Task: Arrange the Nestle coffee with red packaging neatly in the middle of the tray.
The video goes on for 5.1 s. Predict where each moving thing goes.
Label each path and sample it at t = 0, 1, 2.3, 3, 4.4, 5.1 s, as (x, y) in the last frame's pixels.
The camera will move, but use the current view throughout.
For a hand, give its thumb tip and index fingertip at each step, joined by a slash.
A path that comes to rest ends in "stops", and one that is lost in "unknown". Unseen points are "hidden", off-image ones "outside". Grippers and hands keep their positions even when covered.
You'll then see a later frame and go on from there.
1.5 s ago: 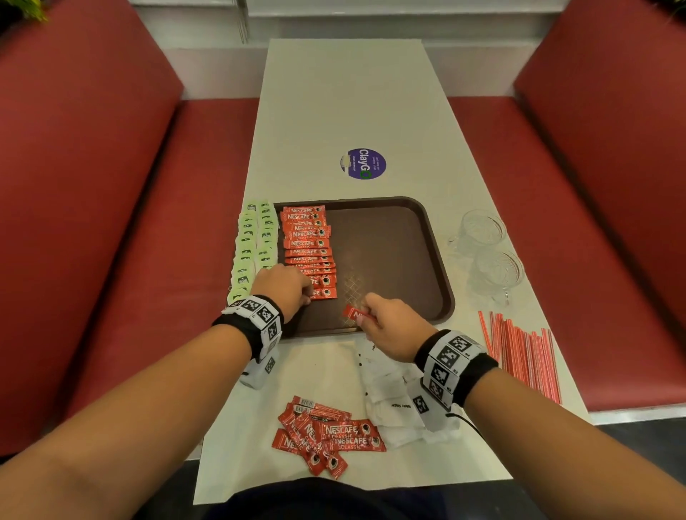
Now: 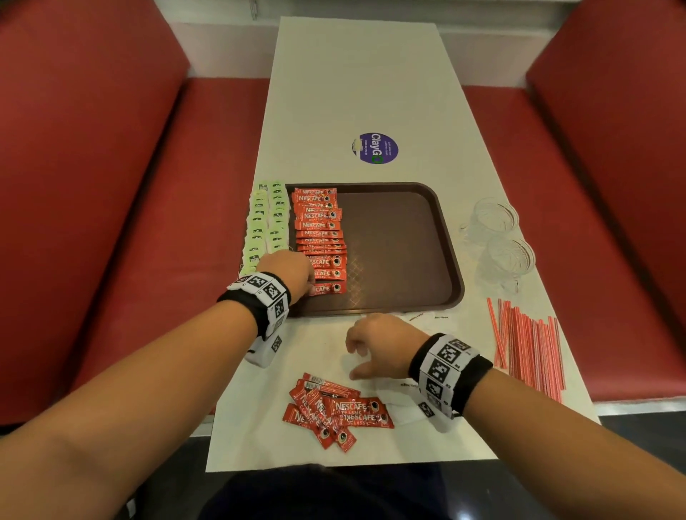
red Nescafe sachet: hidden (305, 353) (322, 313) (327, 298) hidden hidden
red Nescafe sachet: hidden (328, 362) (329, 306) (357, 281) (332, 288) (323, 301)
left hand: (314, 288)/(310, 286) (309, 331)/(307, 333) (315, 310)/(316, 304) (323, 290)/(321, 286) (327, 282)/(324, 283) (323, 295)/(319, 291)
right hand: (348, 375)/(351, 351) (333, 364)/(342, 355) (340, 305)/(335, 307) (362, 290)/(365, 287) (345, 287)/(349, 291) (323, 351)/(329, 333)

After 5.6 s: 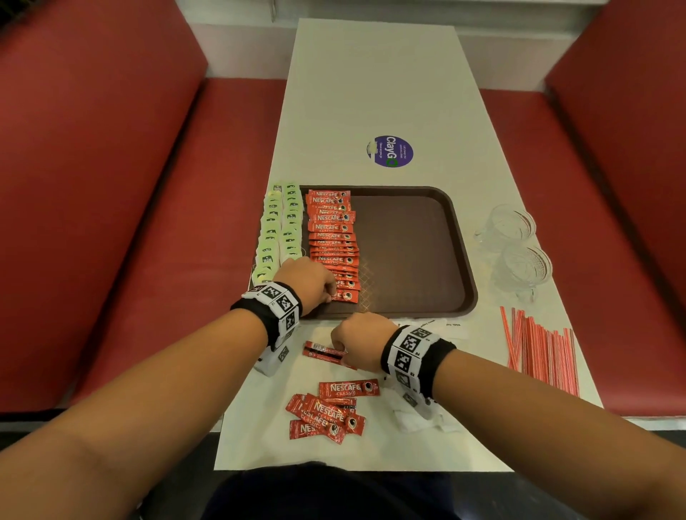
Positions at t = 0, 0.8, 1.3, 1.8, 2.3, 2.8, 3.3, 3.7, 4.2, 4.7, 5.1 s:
red Nescafe sachet: (328, 354) (378, 335) (385, 341) (390, 312) (396, 298) (386, 294) (377, 295) (358, 296) (342, 287) (338, 286) hidden
red Nescafe sachet: (348, 388) (352, 388) (366, 358) (362, 322) (338, 298) stops
left hand: (330, 295)/(329, 295) (347, 393)/(345, 369) (355, 358)/(352, 351) (354, 325)/(351, 322) (328, 299)/(323, 298) (336, 303)/(331, 297) (351, 278)/(341, 284) (352, 302)/(349, 300) (329, 283)/(331, 280) (326, 299)/(319, 295) (333, 291)/(319, 293)
right hand: (345, 355)/(342, 347) (399, 339)/(390, 339) (375, 360)/(375, 347) (382, 318)/(387, 324) (399, 304)/(403, 303) (385, 299)/(386, 300) (385, 301)/(380, 302) (366, 293)/(363, 292) (365, 305)/(364, 280) (332, 384)/(335, 363) (320, 424)/(326, 384)

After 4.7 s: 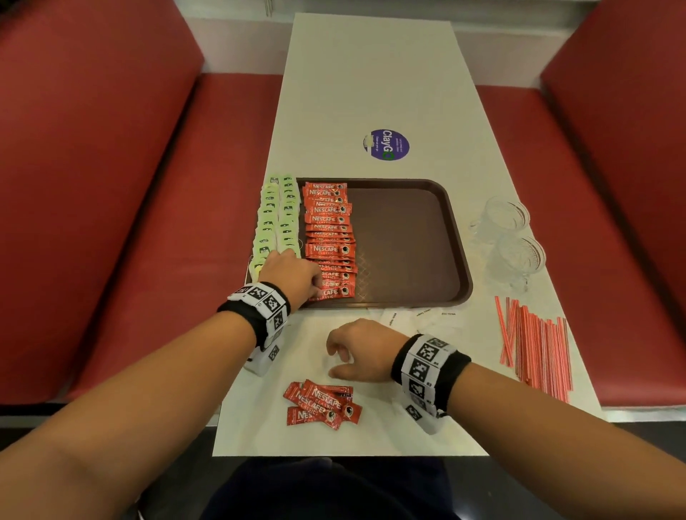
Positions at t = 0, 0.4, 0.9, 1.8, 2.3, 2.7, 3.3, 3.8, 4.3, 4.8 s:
red Nescafe sachet: (331, 401) (330, 400) (325, 361) (325, 320) (335, 287) stops
red Nescafe sachet: (313, 406) (313, 406) (318, 351) (345, 313) (367, 271) (366, 275) (355, 274) (334, 275) (336, 276) (330, 277)
red Nescafe sachet: (338, 391) (338, 391) (338, 391) (338, 391) (338, 391) (338, 391) (338, 391) (330, 349) (331, 340) (360, 308)
left hand: (323, 289)/(316, 286) (330, 281)/(316, 283) (309, 367)/(299, 351) (322, 325)/(312, 319) (322, 280)/(323, 280) (330, 285)/(325, 282) (348, 271)/(344, 269) (323, 283)/(317, 280) (327, 288)/(319, 283) (317, 340)/(317, 342)
right hand: (329, 371)/(331, 352) (317, 411)/(324, 372) (325, 360)/(330, 348) (335, 317)/(338, 318) (366, 280)/(367, 274) (366, 279)/(359, 278) (355, 281)/(354, 280) (340, 341)/(337, 327) (352, 335)/(351, 335) (375, 318)/(363, 306)

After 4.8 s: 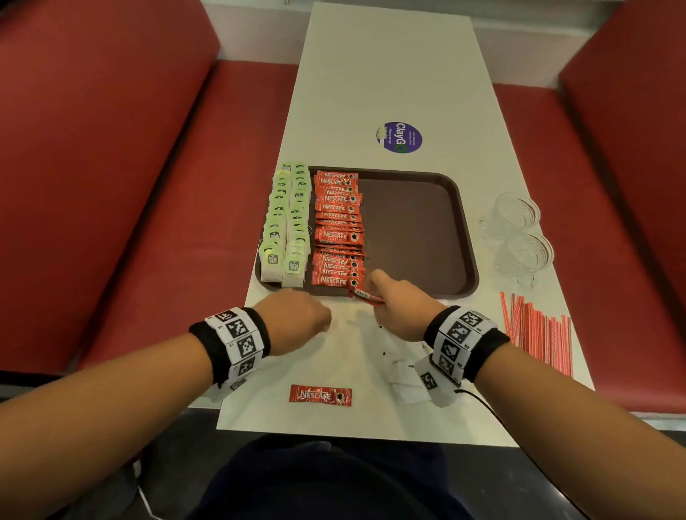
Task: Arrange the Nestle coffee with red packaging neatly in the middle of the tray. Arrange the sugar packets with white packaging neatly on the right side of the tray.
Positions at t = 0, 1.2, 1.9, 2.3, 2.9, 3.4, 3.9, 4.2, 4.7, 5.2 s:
red Nescafe sachet: (367, 295) (379, 284) (373, 269) (360, 258) (347, 263) (345, 266) hidden hidden hidden hidden
red Nescafe sachet: (320, 396) (347, 283) (345, 278) stops
white sugar packet: hidden hidden hidden hidden hidden hidden hidden hidden (414, 305) (404, 318)
white sugar packet: hidden hidden hidden hidden hidden hidden hidden (422, 318) (448, 295) (463, 292)
left hand: (323, 324)/(323, 326) (339, 277)/(341, 275) (338, 270)/(333, 264) (359, 253)/(347, 266) (339, 270)/(342, 267) (335, 278)/(330, 272) (391, 322)/(395, 311) (402, 311)/(405, 311) (422, 310)/(417, 298) (412, 330)/(406, 313)
right hand: (381, 305)/(370, 294) (376, 290)/(382, 293) (376, 275)/(378, 279) (359, 259)/(360, 264) (385, 274)/(379, 268) (409, 329)/(418, 311) (414, 330)/(416, 310) (421, 334)/(421, 317) (450, 294)/(468, 302) (459, 296)/(464, 292)

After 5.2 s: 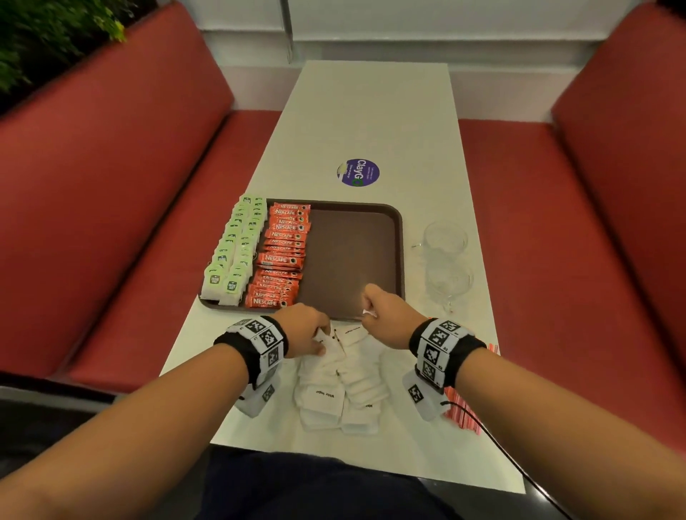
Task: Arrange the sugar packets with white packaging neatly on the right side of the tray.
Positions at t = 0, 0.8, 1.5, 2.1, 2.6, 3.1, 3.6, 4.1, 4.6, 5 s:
white sugar packet: (322, 337) (325, 233) (329, 222) (328, 217) stops
white sugar packet: (369, 313) (361, 256) (356, 251) (358, 242) (344, 232) (325, 219) stops
white sugar packet: hidden (351, 331) (351, 331) (351, 331) (351, 331) (351, 331) (351, 334) (354, 317) (361, 310) (365, 320)
left hand: (326, 349)/(327, 332) (320, 235)/(319, 228) (327, 226)/(321, 216) (326, 220)/(323, 210) (334, 226)/(337, 223) (318, 212)/(315, 208) (323, 212)/(311, 207) (322, 315)/(327, 314) (318, 356)/(340, 336) (320, 349)/(327, 338)
right hand: (366, 316)/(368, 313) (356, 260)/(357, 251) (354, 251)/(350, 249) (356, 244)/(354, 239) (346, 243)/(351, 234) (351, 334)/(348, 324) (356, 331)/(350, 329) (355, 315)/(361, 317) (364, 321)/(358, 308) (357, 334)/(359, 325)

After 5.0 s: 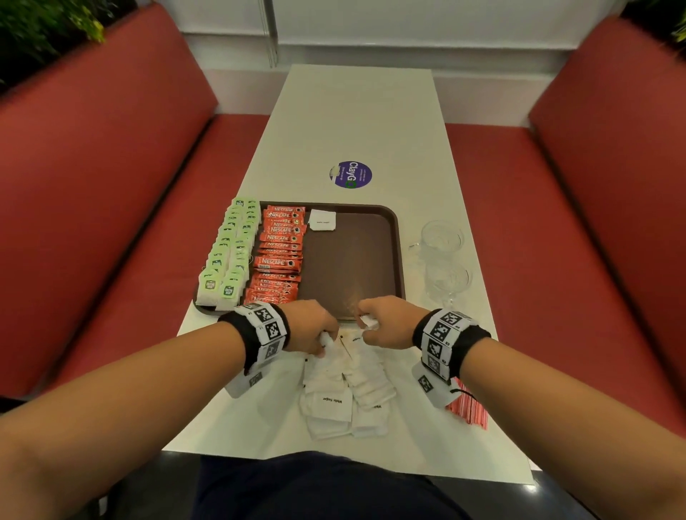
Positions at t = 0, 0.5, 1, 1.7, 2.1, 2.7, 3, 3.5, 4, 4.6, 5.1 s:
white sugar packet: (326, 339) (329, 282) (319, 229) (322, 225) (328, 223) (327, 212) hidden hidden hidden hidden hidden
white sugar packet: (369, 321) (354, 283) (356, 268) (351, 271) (349, 252) (329, 227) (322, 227) stops
white sugar packet: hidden (377, 333) (377, 333) (377, 333) (377, 333) (377, 333) (377, 333) (381, 336) (380, 333) (393, 330) (390, 320)
white sugar packet: hidden hidden hidden hidden hidden hidden (356, 336) (356, 336) (356, 336) (364, 345) (364, 305)
left hand: (324, 352)/(330, 341) (334, 281)/(331, 280) (310, 218)/(316, 220) (322, 218)/(319, 212) (328, 229)/(326, 223) (327, 226)/(321, 223) (321, 220)/(315, 218) (321, 219)/(308, 214) (352, 308)/(350, 311) (360, 359)/(360, 336) (372, 309)/(368, 300)
right hand: (362, 335)/(363, 326) (341, 285)/(346, 291) (346, 272)/(348, 266) (352, 266)/(349, 263) (356, 252)/(352, 248) (355, 264)/(356, 250) (370, 323)/(365, 315) (391, 332)/(371, 331) (386, 335)/(374, 337) (393, 335)/(399, 337) (372, 332)/(383, 318)

